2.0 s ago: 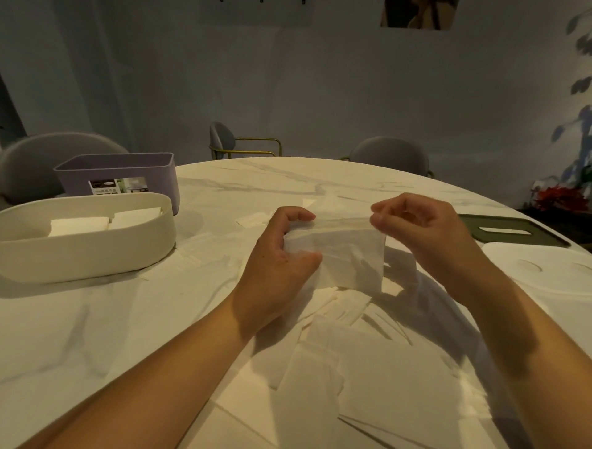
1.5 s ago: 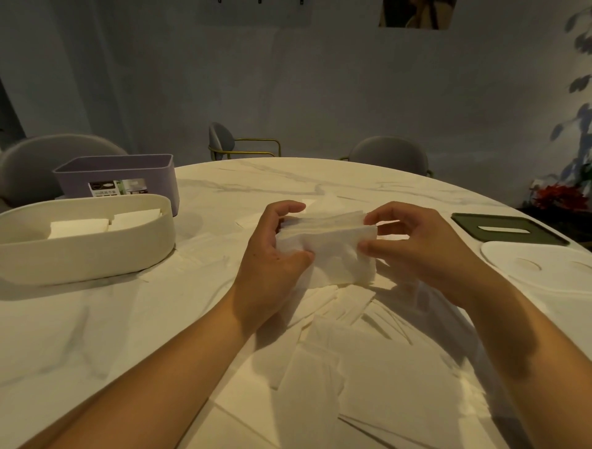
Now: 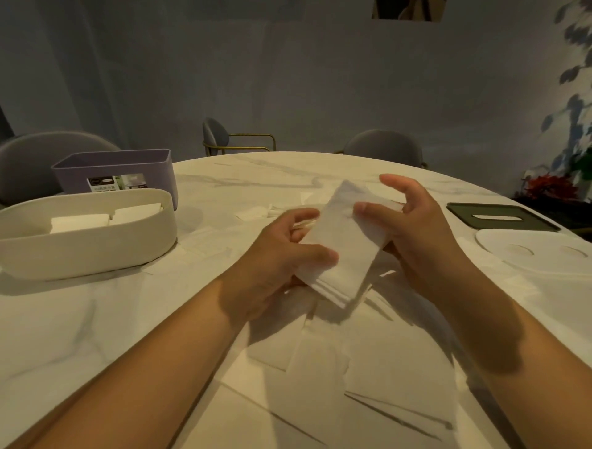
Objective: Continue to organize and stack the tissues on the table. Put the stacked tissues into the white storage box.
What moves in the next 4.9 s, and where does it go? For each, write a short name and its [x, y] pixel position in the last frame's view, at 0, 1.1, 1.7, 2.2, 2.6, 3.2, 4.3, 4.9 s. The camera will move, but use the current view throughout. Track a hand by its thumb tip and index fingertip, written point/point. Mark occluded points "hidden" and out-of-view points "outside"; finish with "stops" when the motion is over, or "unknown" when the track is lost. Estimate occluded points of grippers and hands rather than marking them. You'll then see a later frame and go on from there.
stack of white tissues: [344, 243] [179, 220] [89, 173] [73, 214] stops
stack of white tissues: hidden hidden hidden hidden hidden hidden [363, 234] [407, 199]
left hand: [343, 258]/[333, 211] [177, 187]/[165, 160] outside outside [6, 239]/[9, 228] [203, 185]/[210, 187] [351, 205]/[348, 197] [345, 187]/[387, 211]
right hand: [356, 194]/[381, 165] [174, 196]/[174, 187] [78, 175]/[97, 171] [72, 214]/[95, 212] [81, 213]/[97, 216] [234, 160]/[241, 173] [375, 236]/[363, 238] [399, 196]/[418, 176]

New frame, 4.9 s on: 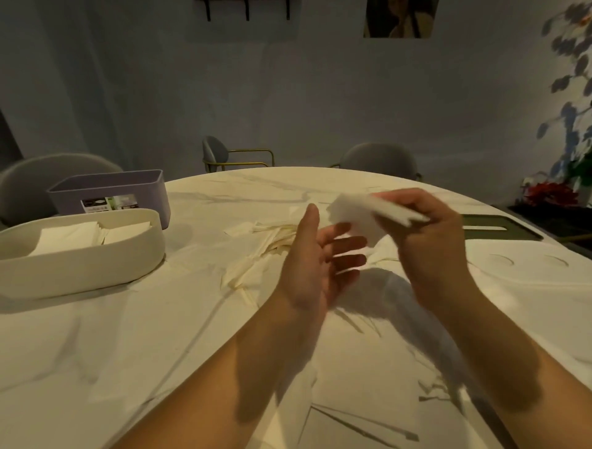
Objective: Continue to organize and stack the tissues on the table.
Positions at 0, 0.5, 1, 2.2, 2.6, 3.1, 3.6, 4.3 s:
stack of white tissues: [372, 215] [277, 244] [268, 243] [249, 245] [258, 245] [261, 248] [275, 248] [295, 253]
white tissue: hidden [345, 278] [374, 235] hidden hidden hidden hidden hidden
white tissue: hidden hidden hidden [333, 247] [335, 245] [337, 238] [364, 236] [414, 224]
left hand: [314, 205]/[357, 226] [249, 218]/[287, 213] [224, 214]/[280, 214] [208, 218]/[239, 217] [220, 212]/[254, 215] [229, 213]/[257, 216] [242, 212]/[269, 220] [266, 212]/[297, 221]
right hand: [366, 212]/[378, 194] [352, 274]/[359, 272] [382, 237]/[386, 226] [353, 267]/[339, 258] [357, 255]/[346, 245] [359, 252]/[345, 238] [384, 226]/[397, 216] [410, 219]/[444, 203]

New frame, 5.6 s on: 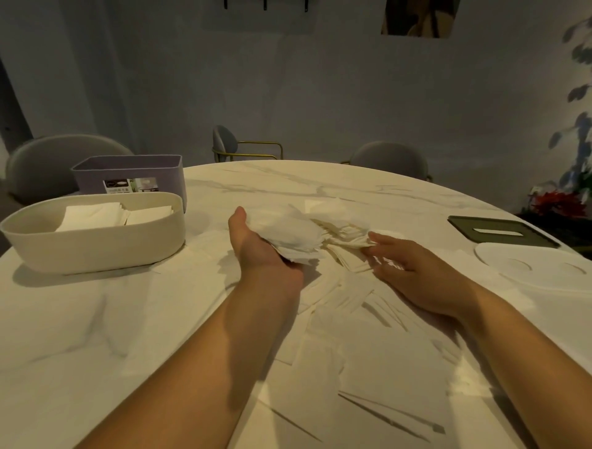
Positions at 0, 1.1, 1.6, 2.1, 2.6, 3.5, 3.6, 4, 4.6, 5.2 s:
stack of white tissues: [285, 233] [306, 236] [308, 237] [317, 240] [337, 257] [297, 236] [297, 237] [301, 239] [318, 239] [336, 250]
white tissue: hidden [372, 255] [365, 255] [400, 231] [363, 250] hidden hidden hidden hidden hidden
white tissue: hidden hidden hidden hidden hidden [354, 254] [354, 254] [369, 236] [393, 235] [361, 244]
left hand: [248, 200]/[277, 196] [272, 198]/[298, 202] [281, 203]/[302, 202] [295, 205]/[313, 203] [321, 201]/[355, 208] [275, 217]/[284, 212] [276, 218]/[284, 214] [281, 219]/[288, 216] [301, 215]/[306, 214] [329, 206]/[349, 215]
right hand: [373, 260]/[356, 251] [381, 253]/[375, 229] [360, 266]/[359, 232] [418, 226]/[423, 216] [341, 246]/[340, 240] [367, 267]/[357, 267] [367, 267]/[358, 264] [385, 237]/[382, 220] [412, 225]/[410, 220] [353, 235]/[340, 229]

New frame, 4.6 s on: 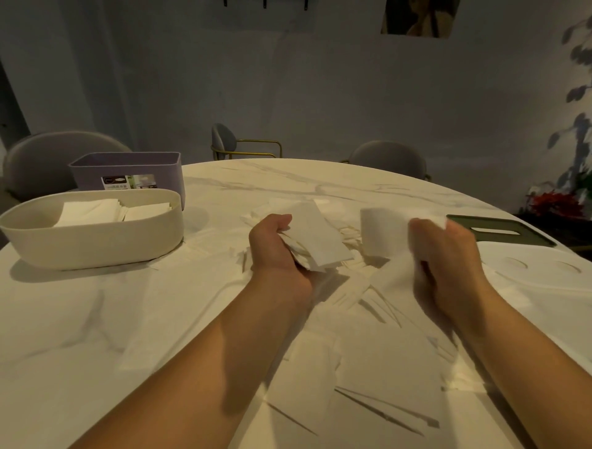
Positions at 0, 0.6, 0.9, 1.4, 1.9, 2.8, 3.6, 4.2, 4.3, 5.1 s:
stack of white tissues: [315, 236] [334, 248] [319, 237] [312, 241] [352, 248] [347, 218] [357, 240] [364, 241] stops
white tissue: [390, 232] [358, 241] hidden hidden hidden hidden hidden hidden hidden hidden
white tissue: hidden hidden [379, 248] [395, 234] [388, 211] hidden hidden hidden hidden hidden
left hand: [298, 212]/[304, 211] [327, 203]/[347, 213] [310, 224]/[320, 216] [297, 224]/[307, 217] [339, 220]/[358, 219] [334, 209]/[338, 204] [350, 249]/[321, 197] [361, 232]/[333, 189] [361, 223]/[337, 185] [329, 212]/[336, 212]
right hand: [409, 223]/[407, 218] [350, 232]/[337, 226] [382, 254]/[385, 238] [407, 230]/[400, 234] [390, 215]/[377, 201] [359, 232]/[353, 216] [361, 243]/[395, 192] [371, 230]/[393, 191] [370, 231]/[394, 188] [371, 235]/[390, 202]

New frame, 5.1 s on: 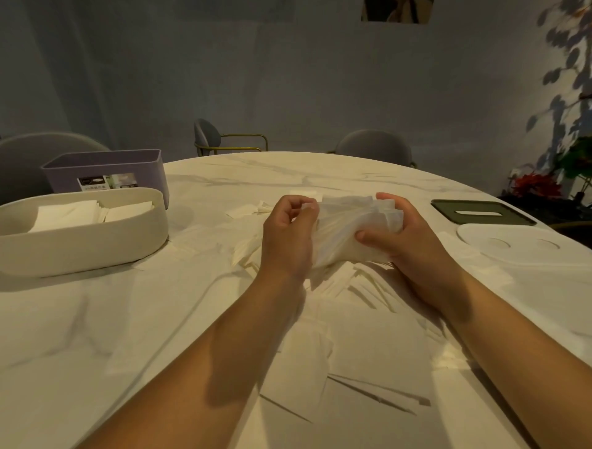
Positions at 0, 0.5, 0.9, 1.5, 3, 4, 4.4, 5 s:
left hand: [315, 202]/[321, 201] [299, 182]/[304, 176] [286, 177]/[286, 180] [295, 198]/[290, 190] [347, 189]/[328, 177] [323, 187]/[324, 187] [304, 196]/[315, 202] [343, 221]/[311, 167]
right hand: [358, 223]/[376, 188] [358, 223]/[365, 200] [357, 226]/[361, 203] [367, 220]/[363, 206] [373, 208]/[365, 198] [370, 199]/[374, 193] [375, 198]/[380, 184] [365, 219]/[381, 179]

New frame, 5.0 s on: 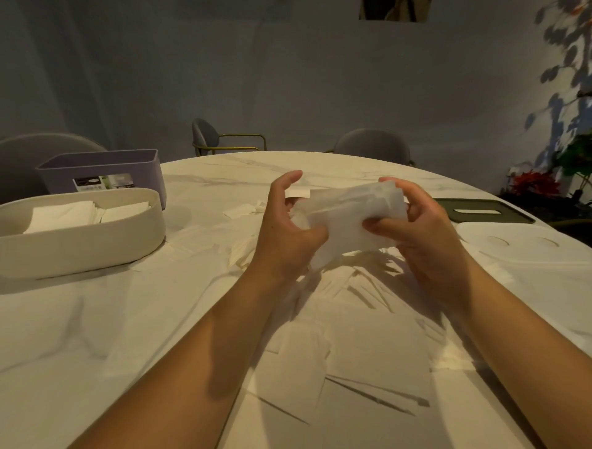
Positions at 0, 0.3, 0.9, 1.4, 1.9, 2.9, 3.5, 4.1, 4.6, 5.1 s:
stack of white tissues: [348, 220] [353, 234] [354, 238] [349, 235] [351, 237] [354, 236] stops
left hand: [341, 220]/[308, 166] [326, 192]/[330, 197] [323, 197]/[324, 196] [307, 207]/[314, 208] [311, 198]/[318, 211] [341, 221]/[339, 191] [375, 253]/[341, 181] [350, 229]/[327, 183] [350, 220]/[334, 184] [316, 200]/[324, 207]
right hand: [363, 218]/[378, 178] [357, 225]/[360, 194] [362, 214]/[367, 183] [362, 217]/[368, 190] [375, 201]/[371, 200] [361, 228]/[375, 178] [360, 214]/[377, 193] [377, 197]/[378, 193] [386, 196]/[384, 196] [382, 199]/[383, 200]

